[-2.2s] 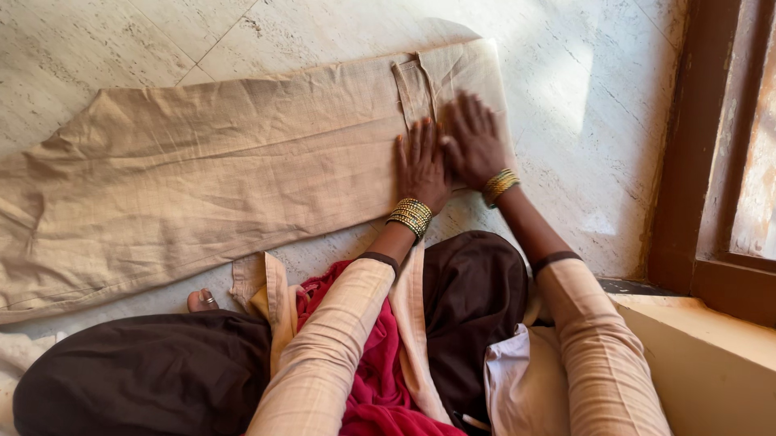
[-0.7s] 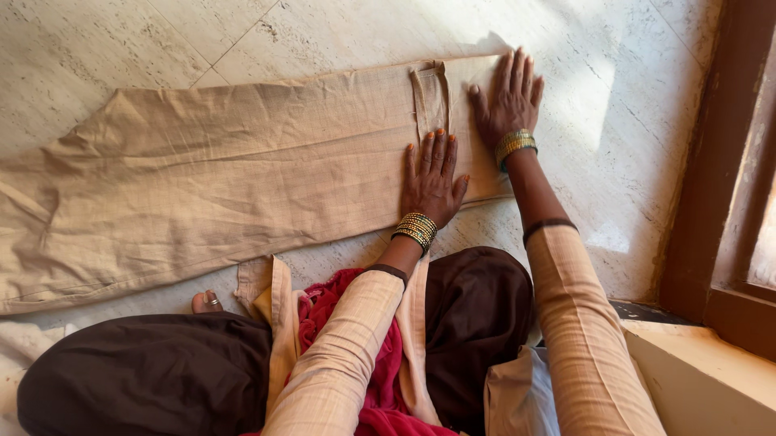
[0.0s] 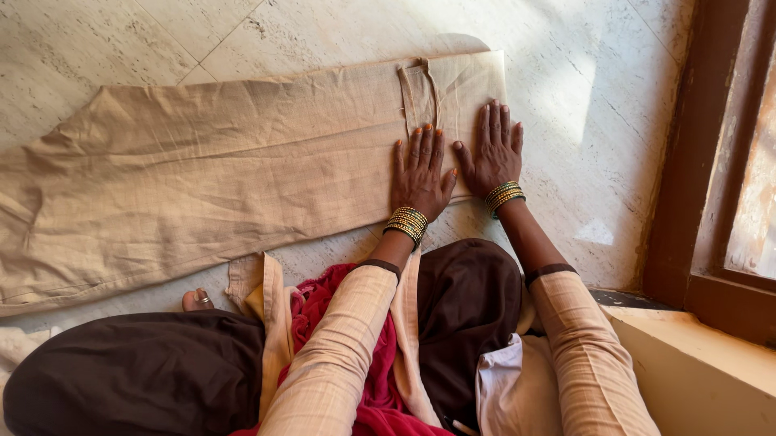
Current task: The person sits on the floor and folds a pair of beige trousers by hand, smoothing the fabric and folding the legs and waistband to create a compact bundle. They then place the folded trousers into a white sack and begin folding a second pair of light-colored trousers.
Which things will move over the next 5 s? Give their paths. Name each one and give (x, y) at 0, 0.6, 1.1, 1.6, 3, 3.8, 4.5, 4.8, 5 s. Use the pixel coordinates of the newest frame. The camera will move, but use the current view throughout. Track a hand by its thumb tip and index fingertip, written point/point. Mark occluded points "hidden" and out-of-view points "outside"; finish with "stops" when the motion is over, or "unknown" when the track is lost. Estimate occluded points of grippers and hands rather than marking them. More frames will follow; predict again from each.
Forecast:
beige trousers: (230, 170) (237, 168) (238, 165) (167, 197) (168, 188) (176, 184) (165, 188) (163, 188) (162, 194)
left hand: (453, 172)/(438, 130) (469, 152)/(450, 108) (488, 168)/(463, 123) (357, 134)/(399, 132) (376, 166)/(355, 126) (385, 139)/(355, 100) (320, 124)/(286, 97) (365, 173)/(339, 138) (356, 179)/(332, 143)
right hand: (456, 143)/(489, 106) (456, 94)/(486, 54) (500, 132)/(532, 108) (398, 149)/(409, 117) (363, 124)/(383, 79) (399, 98)/(430, 63) (405, 114)/(436, 82) (367, 157)/(379, 118) (366, 155)/(387, 115)

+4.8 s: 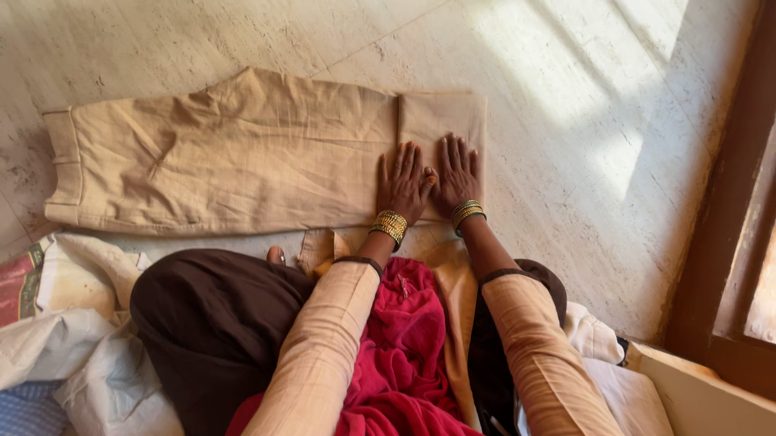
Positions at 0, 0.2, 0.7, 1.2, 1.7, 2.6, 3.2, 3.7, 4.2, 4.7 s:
left hand: (433, 177)/(417, 145) (423, 181)/(410, 148) (424, 153)/(401, 118) (422, 158)/(401, 127) (450, 181)/(432, 152) (385, 194)/(366, 160) (397, 187)/(378, 155) (394, 184)/(373, 153) (388, 174)/(355, 149) (392, 178)/(363, 151)
right hand: (434, 166)/(451, 136) (437, 163)/(460, 134) (476, 138)/(508, 115) (471, 138)/(503, 124) (474, 156)/(487, 145) (449, 147)/(456, 137) (389, 147)/(404, 112) (396, 145)/(423, 118) (402, 168)/(427, 140) (396, 137)/(421, 107)

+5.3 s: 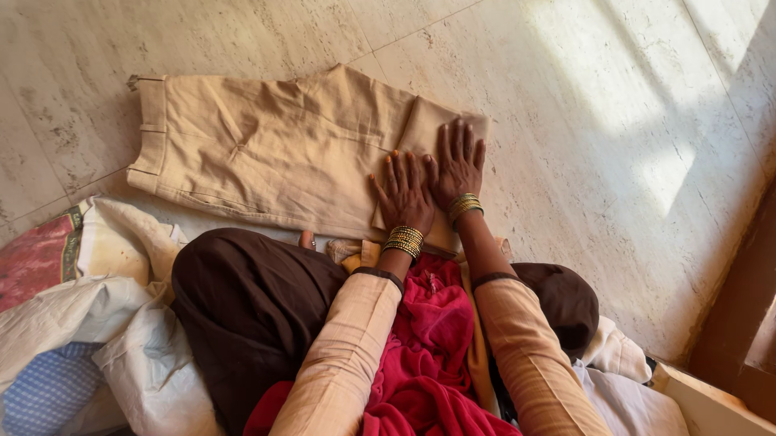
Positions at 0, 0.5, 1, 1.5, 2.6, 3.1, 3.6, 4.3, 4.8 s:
beige trousers: (309, 151) (320, 159) (314, 158) (333, 161) (365, 169) (365, 178) (371, 169) (366, 171) (364, 174)
left hand: (428, 178)/(407, 148) (399, 164)/(367, 144) (432, 184)/(412, 153) (454, 189)/(429, 166) (412, 190)/(395, 165) (431, 198)/(413, 163) (424, 202)/(400, 171) (430, 194)/(406, 165) (429, 196)/(413, 160)
right hand: (433, 149)/(457, 117) (489, 143)/(524, 127) (447, 141)/(479, 117) (470, 173)/(483, 155) (449, 153)/(468, 124) (424, 156)/(440, 122) (471, 142)/(498, 118) (435, 141)/(455, 110) (436, 155)/(459, 123)

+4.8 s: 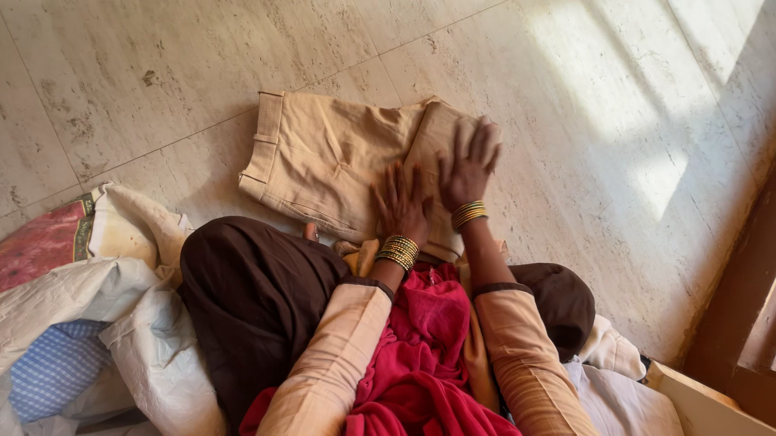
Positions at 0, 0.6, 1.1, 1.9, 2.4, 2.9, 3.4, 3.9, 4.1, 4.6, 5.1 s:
beige trousers: (367, 170) (372, 167) (436, 176) (432, 174) (417, 150) (418, 149) (427, 185) (430, 196) (428, 192) (428, 193) (434, 202)
left hand: (430, 192)/(415, 156) (442, 199)/(417, 167) (452, 169)/(467, 163) (406, 190)/(404, 151) (409, 161)/(400, 125) (390, 146)/(367, 120) (391, 187)/(368, 157) (420, 195)/(409, 161) (413, 181)/(394, 151) (382, 175)/(343, 157) (394, 176)/(388, 165)
right hand: (438, 152)/(460, 122) (457, 179)/(477, 169) (478, 163)/(495, 137) (451, 153)/(480, 136) (406, 163)/(413, 130) (428, 152)/(450, 127) (440, 195)/(467, 171) (422, 195)/(434, 162) (423, 184)/(443, 153) (460, 179)/(502, 168) (481, 187)/(487, 189)

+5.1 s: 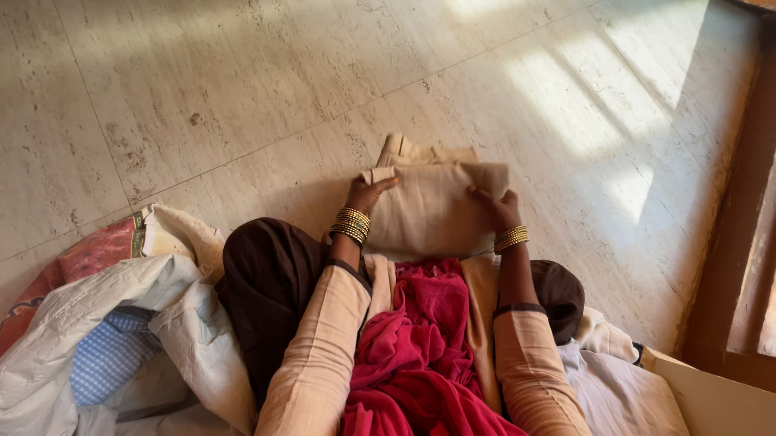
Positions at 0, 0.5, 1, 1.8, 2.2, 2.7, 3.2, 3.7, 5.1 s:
beige trousers: (433, 203) (436, 183) (427, 175) (418, 168) (408, 166) (408, 166) (405, 164) (402, 165) (412, 171)
left hand: (397, 180)/(391, 174) (369, 186)/(375, 180) (427, 187)/(421, 155) (405, 168)/(398, 135) (412, 172)/(402, 146) (415, 171)/(402, 146) (413, 172)/(398, 145) stops
right hand: (472, 188)/(477, 191) (504, 214)/(489, 200) (426, 180)/(438, 153) (443, 200)/(457, 218) (412, 167)/(427, 140) (422, 115)/(443, 98) (420, 173)/(445, 155) (412, 120)/(426, 101) (428, 161)/(453, 139)

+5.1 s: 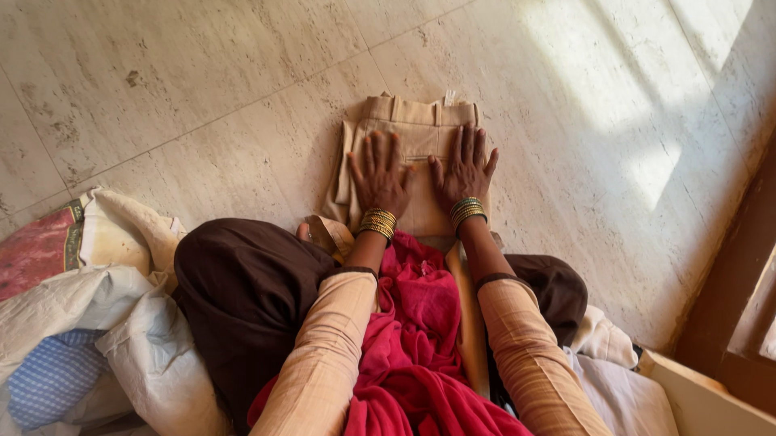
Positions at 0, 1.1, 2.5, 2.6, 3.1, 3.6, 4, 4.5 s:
beige trousers: (412, 167) (414, 169) (415, 153) (416, 156) (423, 173) (418, 166) (418, 168) (430, 154)
left hand: (412, 162)/(393, 130) (372, 162)/(327, 148) (409, 153)/(394, 120) (399, 151)/(379, 121) (404, 155)/(388, 124) (414, 152)/(398, 120) (382, 147)/(358, 117) (418, 179)/(412, 142)
right hand: (432, 156)/(464, 127) (452, 168)/(494, 152) (427, 145)/(454, 115) (438, 148)/(468, 120) (459, 162)/(475, 144) (424, 142)/(447, 111) (448, 141)/(475, 117) (467, 151)/(491, 142)

